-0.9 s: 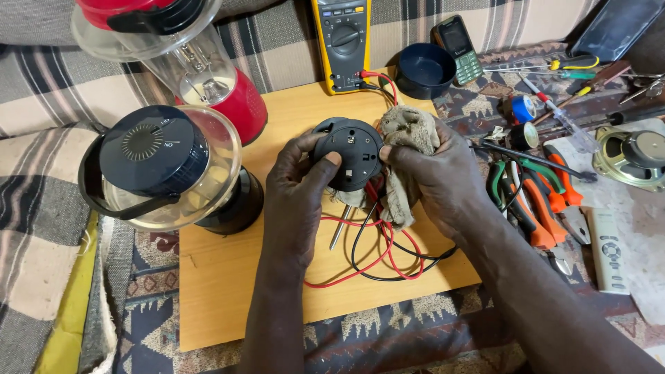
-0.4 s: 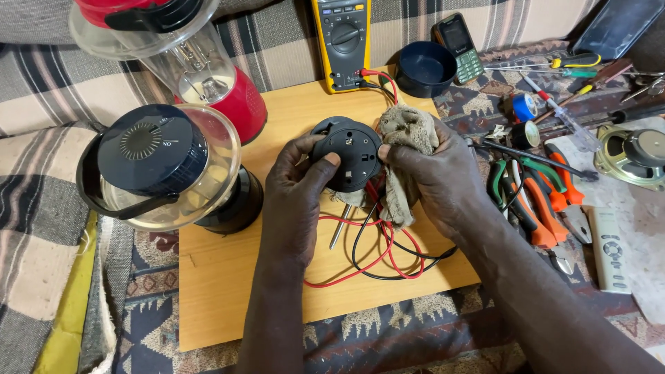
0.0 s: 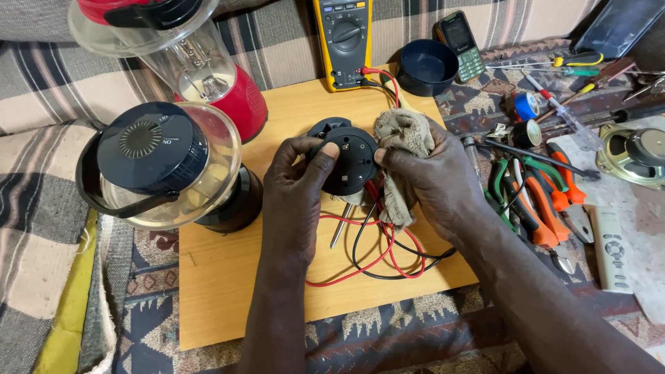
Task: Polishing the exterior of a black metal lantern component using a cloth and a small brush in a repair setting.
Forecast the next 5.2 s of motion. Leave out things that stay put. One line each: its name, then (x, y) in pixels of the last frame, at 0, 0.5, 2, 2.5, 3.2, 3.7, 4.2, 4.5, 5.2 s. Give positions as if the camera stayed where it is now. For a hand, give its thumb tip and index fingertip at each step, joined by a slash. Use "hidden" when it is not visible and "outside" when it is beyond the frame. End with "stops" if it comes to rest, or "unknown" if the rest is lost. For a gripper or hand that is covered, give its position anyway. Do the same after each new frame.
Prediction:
black round lantern battery holder: (344, 157) (335, 135) (352, 137) (356, 138) (340, 145) (324, 150) (326, 140) (309, 136) (300, 149)
dirty beige cloth: (401, 153) (401, 152) (405, 149) (412, 148) (401, 154) (404, 155) (406, 157) (360, 182) (382, 204)
left hand: (331, 150)/(327, 151) (346, 164)/(301, 103) (389, 169)/(319, 121) (377, 152)/(348, 138) (347, 135)/(340, 136) (314, 131)/(314, 130) (311, 143)/(293, 139) (274, 140)/(286, 140) (251, 136)/(289, 136)
right hand: (378, 153)/(378, 126) (380, 151)/(378, 124) (377, 144)/(373, 141) (375, 141)/(379, 140) (386, 148)/(385, 135) (383, 120)/(385, 152) (377, 139)/(385, 144) (364, 147)/(373, 182) (408, 138)/(431, 116)

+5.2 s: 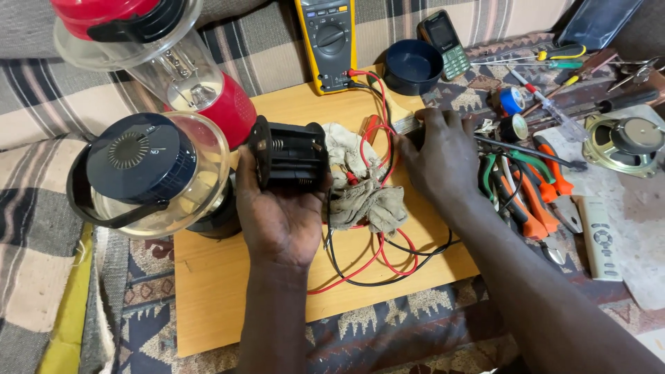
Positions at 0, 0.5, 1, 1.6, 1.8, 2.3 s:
black round lantern battery holder: (290, 155) (293, 155) (303, 163) (294, 156) (297, 158) (295, 161)
wooden paintbrush with green tip: (398, 112) (457, 79) (369, 124) (361, 158) (375, 131) (397, 120)
left hand: (240, 143)/(279, 142) (243, 139)/(275, 127) (296, 143)/(292, 134) (274, 129)/(271, 130) (280, 133)/(274, 134) (277, 135)/(275, 138)
right hand: (399, 139)/(421, 116) (437, 105)/(457, 96) (355, 159)/(376, 152) (343, 164)/(340, 141) (351, 163)/(372, 156) (360, 145)/(386, 140)

